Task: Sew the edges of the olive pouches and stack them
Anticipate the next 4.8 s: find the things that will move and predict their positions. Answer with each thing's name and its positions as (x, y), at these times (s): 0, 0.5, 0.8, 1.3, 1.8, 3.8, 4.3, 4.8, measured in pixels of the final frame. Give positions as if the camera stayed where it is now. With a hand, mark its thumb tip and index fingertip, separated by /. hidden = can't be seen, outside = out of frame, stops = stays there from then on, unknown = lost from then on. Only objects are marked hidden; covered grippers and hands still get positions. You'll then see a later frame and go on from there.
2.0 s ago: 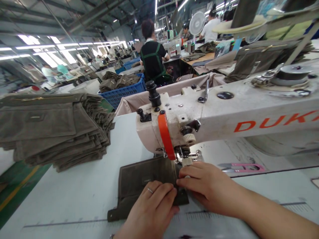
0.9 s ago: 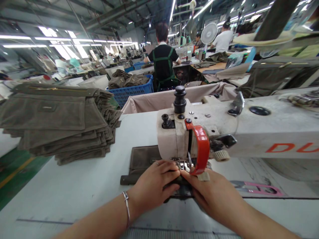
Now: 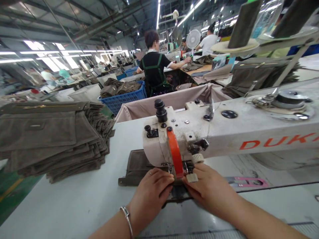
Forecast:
olive zippered pouch: (39, 125) (39, 125) (39, 125) (39, 125) (39, 125) (22, 129) (8, 125) (98, 222)
left hand: (171, 183)/(176, 180) (173, 183)/(178, 183) (172, 177)/(176, 179) (171, 173)/(175, 174) (170, 173)/(175, 173) (25, 149)/(48, 132) (12, 135)/(23, 129) outside
right hand: (187, 183)/(183, 185) (183, 185)/(177, 184) (183, 180)/(177, 180) (183, 175)/(179, 175) (182, 174)/(178, 172) unknown

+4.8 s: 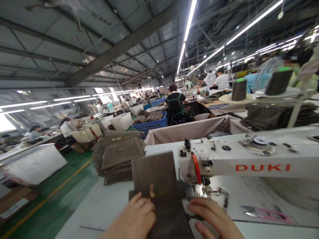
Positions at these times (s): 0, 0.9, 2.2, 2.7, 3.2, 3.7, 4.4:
olive zippered pouch: (159, 196) (182, 232) (172, 195) (175, 193) (174, 195) (174, 195) (176, 192)
left hand: (146, 221)/(150, 219) (182, 218)/(182, 213) (190, 182)/(192, 183) (190, 198)/(196, 190) (191, 199)/(198, 191) (198, 227)/(199, 198) (187, 213)/(198, 203)

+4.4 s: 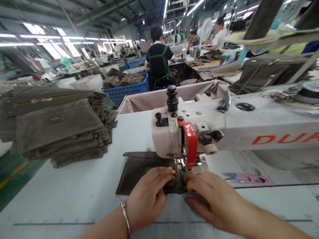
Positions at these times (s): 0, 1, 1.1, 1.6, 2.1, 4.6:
olive zippered pouch: (150, 173) (150, 166) (150, 164) (152, 164) (150, 156) (162, 204)
left hand: (163, 190)/(177, 178) (176, 180)/(183, 174) (176, 182)/(181, 177) (176, 186)/(180, 183) (172, 174)/(177, 174) outside
right hand: (191, 198)/(185, 194) (185, 194)/(179, 195) (186, 194)/(179, 194) (191, 191)/(181, 188) (189, 186)/(177, 176) outside

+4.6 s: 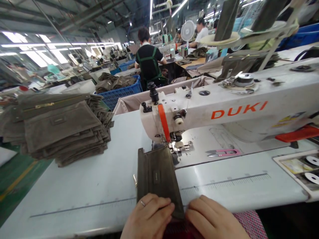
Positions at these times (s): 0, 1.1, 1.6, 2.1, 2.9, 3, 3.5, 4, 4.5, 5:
olive zippered pouch: (158, 179) (158, 180) (156, 166) (155, 155) (151, 142) (150, 141) (150, 138) (144, 161) (147, 170) (146, 156)
left hand: (170, 214)/(176, 207) (177, 211)/(182, 211) unknown

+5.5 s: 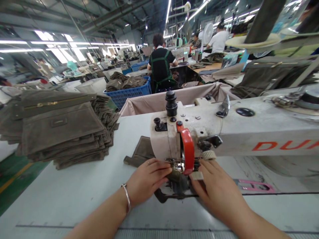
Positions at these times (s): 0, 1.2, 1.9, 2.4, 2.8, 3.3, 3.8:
olive zippered pouch: (151, 159) (147, 165) (148, 167) (148, 167) (148, 167) (148, 162) (149, 161)
left hand: (168, 178)/(173, 171) (165, 167)/(174, 168) (173, 183)/(177, 176) (178, 181)/(178, 178) (175, 177)/(178, 179) (174, 171)/(178, 172) (174, 172)/(177, 171)
right hand: (193, 176)/(190, 175) (190, 183)/(179, 179) (190, 184)/(177, 180) (190, 183)/(178, 180) (187, 183)/(179, 182) (188, 174)/(180, 174) (189, 174)/(181, 173)

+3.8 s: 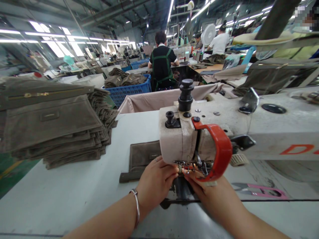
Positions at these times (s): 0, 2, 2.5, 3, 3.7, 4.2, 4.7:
olive zippered pouch: (49, 114) (49, 114) (45, 115) outside outside outside outside

